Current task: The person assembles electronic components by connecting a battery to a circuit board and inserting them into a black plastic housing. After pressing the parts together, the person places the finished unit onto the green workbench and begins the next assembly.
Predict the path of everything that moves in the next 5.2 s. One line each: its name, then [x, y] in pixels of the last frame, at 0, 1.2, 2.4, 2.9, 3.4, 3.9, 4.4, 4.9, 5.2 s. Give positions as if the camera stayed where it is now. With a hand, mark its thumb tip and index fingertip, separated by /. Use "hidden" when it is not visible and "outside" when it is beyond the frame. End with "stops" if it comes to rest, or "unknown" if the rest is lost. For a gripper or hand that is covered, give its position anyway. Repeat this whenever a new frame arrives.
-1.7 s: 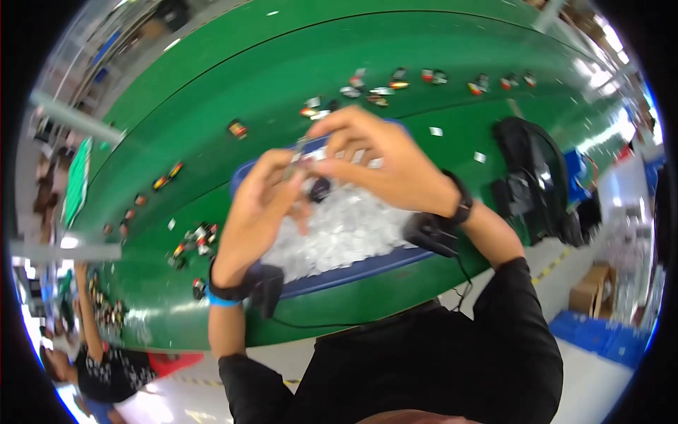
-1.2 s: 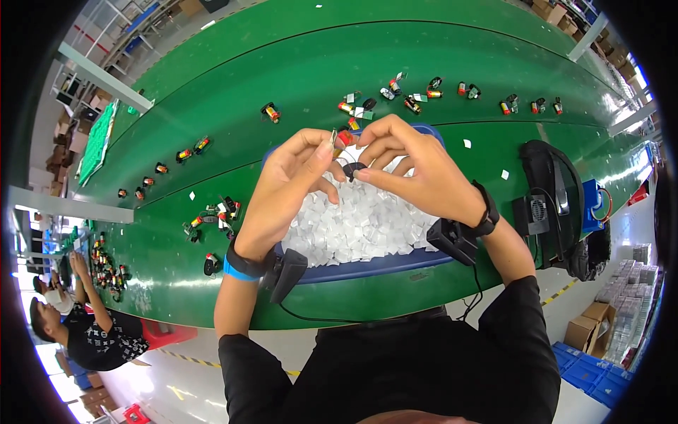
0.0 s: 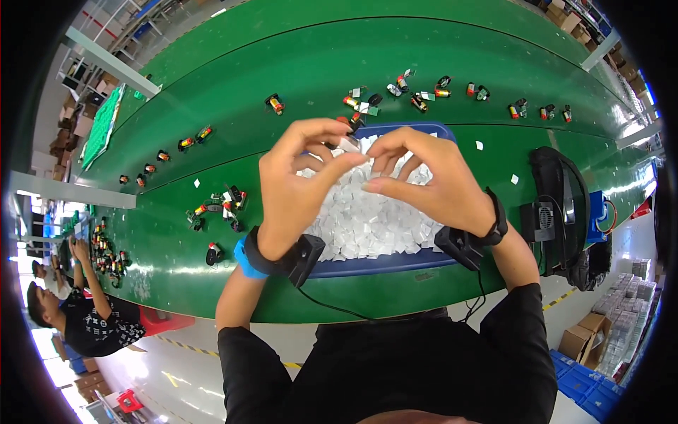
battery and circuit board assembly with black cap: [347, 134] [357, 169] [378, 147] [372, 172] [375, 177] [383, 168] [386, 184] stops
left hand: [357, 155]/[341, 130] [336, 139]/[359, 155] [367, 159]/[365, 149] [354, 148]/[354, 147] [356, 165]/[368, 174] [345, 171]/[360, 148] [363, 188]/[359, 160] stops
right hand: [384, 167]/[384, 145] [391, 177]/[382, 169] [394, 152]/[391, 131] [383, 170]/[373, 160] [391, 173]/[381, 168] [415, 156]/[407, 140] [410, 182]/[400, 167] stops

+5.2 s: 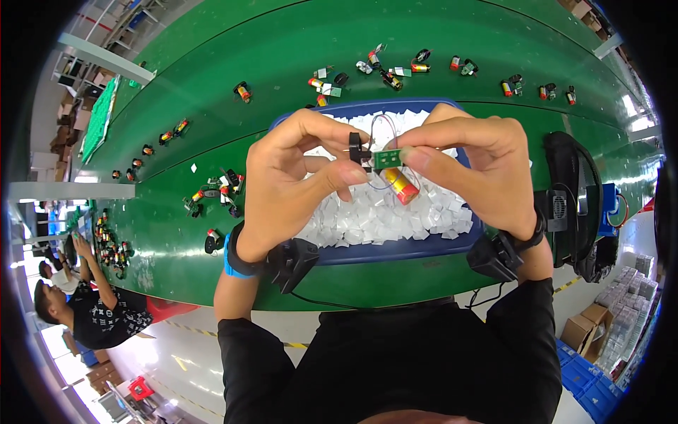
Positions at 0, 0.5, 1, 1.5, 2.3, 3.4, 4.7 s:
battery and circuit board assembly with black cap: [385, 165] [380, 164] [384, 164] [351, 160] [387, 177] [391, 128] [406, 137]
left hand: [363, 170]/[355, 136] [359, 172]/[352, 135] [365, 173]/[354, 132] [307, 158]/[299, 129] [367, 193]/[367, 154] [376, 150]/[375, 130] [394, 154]/[388, 129]
right hand: [411, 162]/[399, 145] [409, 166]/[396, 145] [410, 169]/[397, 147] [385, 173]/[386, 155] [412, 186]/[406, 169] [420, 145]/[418, 132] [423, 146]/[418, 131]

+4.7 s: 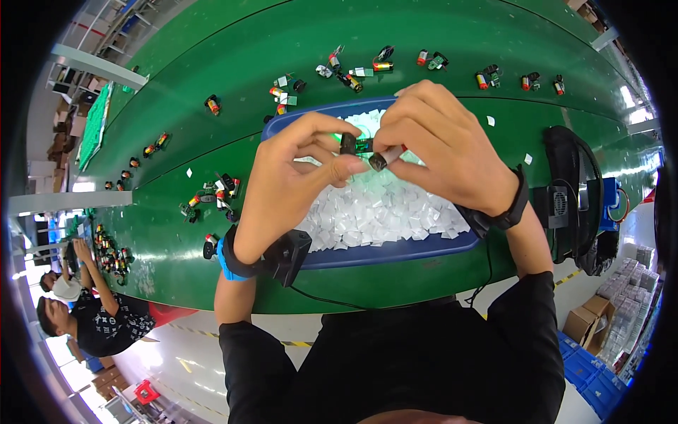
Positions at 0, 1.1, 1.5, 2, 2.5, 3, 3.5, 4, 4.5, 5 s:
battery and circuit board assembly with black cap: [368, 149] [372, 154] [388, 119] [404, 135] [419, 128] [330, 64] [182, 136] stops
battery and circuit board assembly with black cap: [276, 112] [276, 112] [276, 112] [276, 112] [276, 112] [263, 116] [254, 119] [319, 170] [341, 156] [346, 166]
left hand: [360, 166]/[355, 138] [383, 165]/[383, 130] [379, 149]/[375, 111] [380, 155]/[372, 116] [394, 140]/[397, 121] [318, 69]/[318, 72] [257, 122]/[252, 116] [296, 132]/[314, 128] [291, 138]/[323, 119] [320, 163]/[325, 146]
right hand: [394, 154]/[385, 140] [412, 150]/[413, 144] [422, 154]/[435, 118] [409, 156]/[408, 125] [415, 158]/[417, 118] [411, 142]/[409, 113] [387, 165]/[389, 149] [368, 159]/[359, 133] [394, 159]/[373, 138] [372, 170]/[367, 145]

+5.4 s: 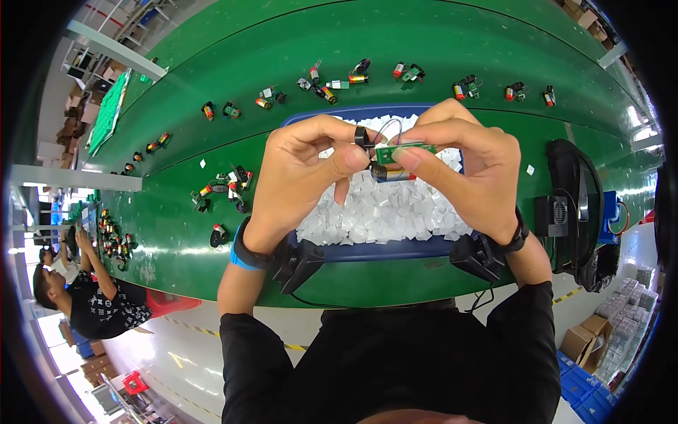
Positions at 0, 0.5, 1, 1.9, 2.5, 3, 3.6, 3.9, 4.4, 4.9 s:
battery and circuit board assembly with black cap: [388, 158] [384, 149] [385, 149] [388, 153] [386, 148] [385, 161] [383, 168] [385, 157] [381, 123] [368, 126]
left hand: [365, 150]/[366, 144] [337, 113]/[360, 109] [362, 152]/[363, 118] [367, 160]/[364, 126] [367, 155]/[359, 122] [372, 176]/[363, 143] [364, 175]/[360, 144] [364, 162]/[360, 130] [371, 164]/[377, 136] [360, 131]/[365, 134]
right hand: [405, 161]/[402, 141] [407, 151]/[407, 131] [408, 159]/[407, 138] [403, 163]/[401, 140] [406, 156]/[405, 137] [401, 171]/[400, 152] [404, 177]/[401, 157] [401, 167]/[396, 147] [409, 149]/[401, 131] [397, 154]/[396, 145]

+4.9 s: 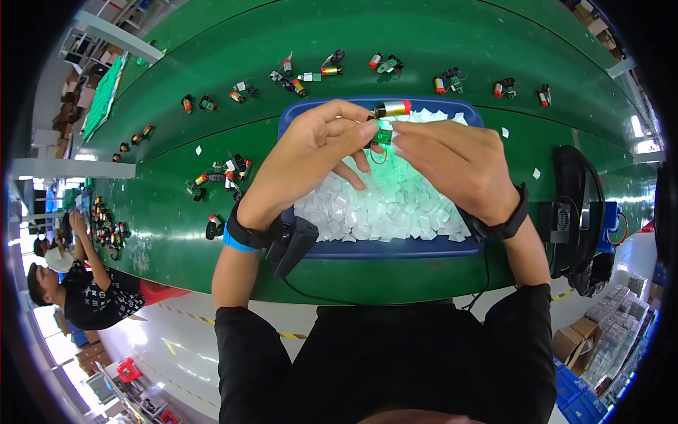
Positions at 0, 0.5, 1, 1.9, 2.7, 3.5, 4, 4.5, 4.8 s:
battery and circuit board assembly with black cap: [388, 122] [386, 120] [397, 135] [384, 136] [397, 129] [403, 146] [234, 54] [202, 89] [202, 89]
battery and circuit board assembly with black cap: [296, 87] [296, 87] [296, 87] [296, 87] [296, 87] [296, 87] [296, 87] [296, 87] [278, 79]
left hand: [375, 125]/[378, 128] [381, 136]/[374, 120] [379, 138]/[383, 125] [398, 155]/[400, 128] [392, 151]/[394, 107] [395, 151]/[403, 128] [231, 48]/[241, 55] [248, 66]/[234, 69] [297, 80]/[274, 66]
right hand: [411, 152]/[413, 143] [419, 130]/[422, 114] [413, 145]/[410, 124] [413, 142]/[408, 135] [410, 147]/[409, 126] [415, 159]/[419, 129] [410, 153]/[406, 112] [419, 149]/[415, 124] [416, 149]/[414, 127]

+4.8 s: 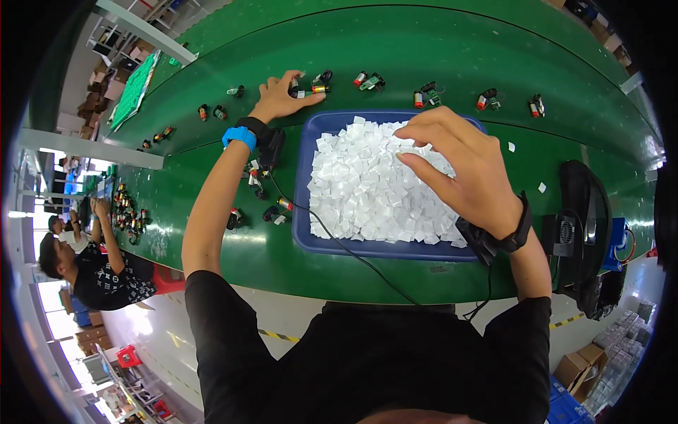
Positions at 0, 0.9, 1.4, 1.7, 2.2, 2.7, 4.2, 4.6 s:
battery and circuit board assembly with black cap: [319, 86] [310, 83] [270, 166] [256, 181] [387, 127] [421, 123] [423, 169] [426, 152]
left hand: [318, 92]/[298, 78] [312, 75]/[305, 69] [273, 150]/[267, 142] [271, 164]/[273, 157] [373, 125]/[400, 114] [403, 150]/[409, 111] [407, 190]/[410, 149] [409, 177]/[403, 139]
right hand: [414, 156]/[409, 136] [393, 219]/[395, 202] [405, 251]/[404, 234] [399, 237]/[396, 218] [393, 147]/[411, 106] [436, 143]/[437, 118] [427, 154]/[433, 151] [442, 117]/[450, 112]

